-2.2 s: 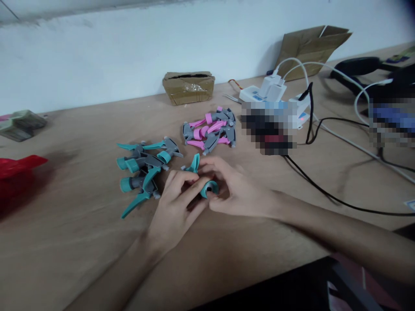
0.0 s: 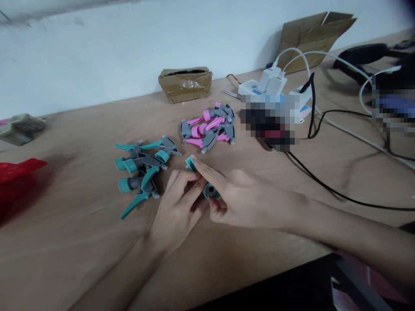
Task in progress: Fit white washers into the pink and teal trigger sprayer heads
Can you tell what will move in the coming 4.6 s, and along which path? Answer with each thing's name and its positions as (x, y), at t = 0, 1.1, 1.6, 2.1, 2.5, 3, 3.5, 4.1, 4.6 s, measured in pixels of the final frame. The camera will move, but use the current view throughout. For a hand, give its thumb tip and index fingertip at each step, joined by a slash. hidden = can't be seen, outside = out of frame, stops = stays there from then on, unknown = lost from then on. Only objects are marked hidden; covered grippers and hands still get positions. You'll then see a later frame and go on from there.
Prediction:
teal and grey trigger sprayer head: (202, 181) (201, 184) (200, 185) (201, 186) (206, 184) (208, 185) (209, 184) (208, 186) (205, 184)
left hand: (204, 194)/(211, 188) (210, 195)/(211, 195) (211, 194)/(211, 192) (209, 196)/(211, 195) (212, 196)/(213, 192) (215, 197)/(214, 191) (215, 197)/(215, 186) (213, 196)/(210, 191) (212, 194)/(209, 186)
right hand: (215, 198)/(193, 164) (217, 198)/(193, 169) (207, 196)/(196, 182) (214, 195)/(197, 179) (215, 193)/(206, 179) (216, 193)/(205, 179) (220, 190)/(210, 173) (224, 195)/(223, 196) (222, 187)/(221, 191)

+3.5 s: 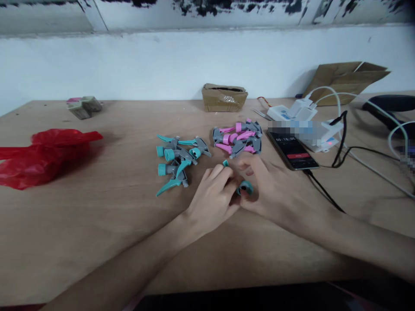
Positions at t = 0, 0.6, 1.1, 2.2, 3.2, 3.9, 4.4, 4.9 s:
teal and grey trigger sprayer head: (237, 181) (236, 183) (234, 181) (219, 170) (258, 187) (268, 167) (264, 172) (254, 180)
white washer: hidden hidden hidden (230, 181) hidden (231, 189) (239, 183) (241, 178)
left hand: (241, 194)/(242, 186) (238, 193)/(236, 188) (238, 191)/(236, 184) (225, 176)/(223, 161) (250, 205)/(263, 195) (235, 193)/(228, 188) (233, 186)/(235, 184) (233, 185)/(237, 185)
right hand: (248, 188)/(241, 172) (251, 193)/(249, 194) (252, 186)/(249, 189) (237, 212)/(234, 168) (260, 194)/(248, 178) (266, 158)/(257, 157) (261, 165)/(259, 166) (254, 181)/(256, 180)

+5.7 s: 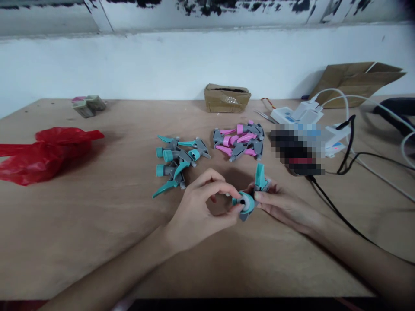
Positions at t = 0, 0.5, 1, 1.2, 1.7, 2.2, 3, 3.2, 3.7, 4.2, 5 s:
teal and grey trigger sprayer head: (252, 195) (252, 195) (251, 192) (254, 194) (254, 196) (250, 204) (167, 148) (171, 148) (167, 147) (139, 147) (145, 147)
pile of teal and grey sprayer heads: (178, 161) (178, 161) (178, 161) (178, 161) (178, 161) (178, 161) (178, 161) (178, 161) (175, 159) (147, 164) (147, 165)
white washer: (244, 203) (240, 204) (244, 203) (246, 202) (252, 201) (248, 214) hidden hidden hidden hidden hidden
pink and grey trigger sprayer head: (240, 147) (240, 147) (240, 147) (240, 147) (240, 147) (240, 147) (240, 147) (240, 147) (240, 147) (240, 147) (247, 140)
left hand: (237, 205)/(240, 200) (233, 205)/(239, 203) (231, 200)/(236, 199) (239, 207)/(246, 204) (236, 209)/(243, 204) (249, 226)/(252, 213) (167, 146)/(162, 138) (174, 160)/(162, 143) (210, 169)/(205, 144) (179, 166)/(178, 144) (208, 179)/(212, 178)
right hand: (255, 197)/(256, 191) (252, 198)/(255, 191) (249, 199)/(259, 194) (253, 198)/(256, 192) (257, 194)/(251, 189) (252, 203)/(249, 195) (248, 190)/(245, 184) (247, 191)/(246, 186) (253, 173)/(251, 171) (247, 172)/(246, 171) (245, 134)/(240, 133)

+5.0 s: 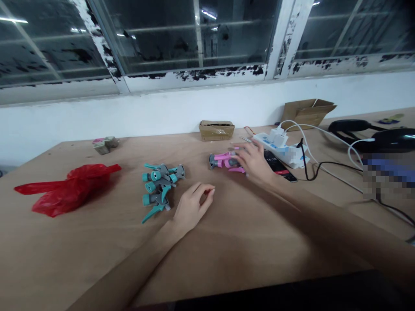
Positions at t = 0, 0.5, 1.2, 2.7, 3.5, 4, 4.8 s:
pink and grey trigger sprayer head: (237, 161) (239, 191) (236, 201) (235, 200) (235, 198) (236, 195) (222, 194)
white washer: hidden (240, 196) (237, 206) (236, 205) (235, 204) (236, 201) (224, 199)
left hand: (212, 193)/(214, 192) (228, 210)/(223, 203) (232, 219)/(238, 205) (225, 206)/(237, 205) (223, 205)/(235, 204) (230, 206)/(234, 199) (222, 204)/(225, 195)
right hand: (234, 157)/(231, 157) (235, 175)/(230, 185) (234, 180)/(230, 195) (233, 179)/(231, 196) (230, 178)/(234, 195) (235, 175)/(231, 191) (232, 187)/(226, 183)

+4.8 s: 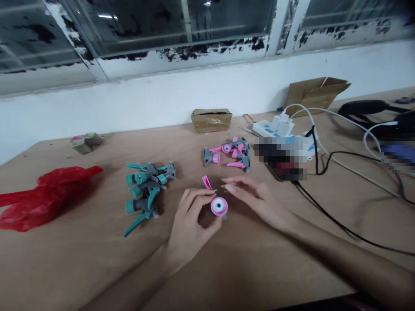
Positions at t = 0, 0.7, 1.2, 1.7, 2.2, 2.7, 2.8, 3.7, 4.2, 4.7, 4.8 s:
left hand: (217, 212)/(220, 201) (220, 211)/(225, 201) (222, 212)/(227, 201) (221, 211)/(225, 199) (223, 212)/(225, 203) (225, 214)/(229, 205) (225, 214)/(229, 204) (219, 210)/(223, 198) (221, 211)/(227, 200) stops
right hand: (228, 192)/(221, 185) (221, 208)/(215, 192) (221, 208)/(218, 191) (219, 204)/(218, 194) (225, 204)/(221, 190) (226, 206)/(223, 191) (227, 206)/(223, 190) (220, 203)/(221, 192) stops

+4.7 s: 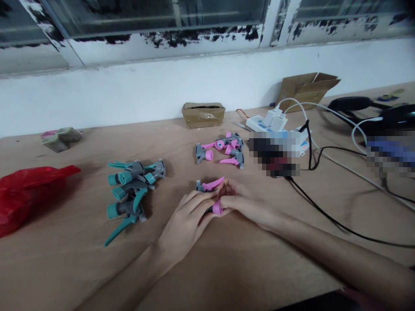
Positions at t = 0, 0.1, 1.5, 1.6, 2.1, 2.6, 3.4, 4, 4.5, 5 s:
pink and grey trigger sprayer head: (211, 197) (211, 197) (209, 198) (208, 197) (208, 196) (199, 194) (195, 188) (205, 194) (232, 178) (238, 194)
white washer: hidden hidden hidden hidden hidden (228, 193) (211, 197) (218, 203) (218, 203) (217, 200)
left hand: (215, 213)/(221, 203) (215, 213)/(221, 203) (214, 212)/(219, 201) (213, 211)/(218, 201) (212, 212)/(218, 202) (207, 207)/(210, 198) (199, 198)/(195, 187) (205, 208)/(204, 192) (210, 206)/(208, 186) (219, 200)/(217, 204)
right hand: (216, 204)/(213, 193) (216, 205)/(214, 193) (218, 208)/(223, 202) (218, 208)/(224, 204) (223, 210)/(222, 212) (231, 198)/(231, 202) (215, 218)/(209, 204) (217, 204)/(214, 181) (230, 184)/(233, 181) (226, 188)/(231, 181)

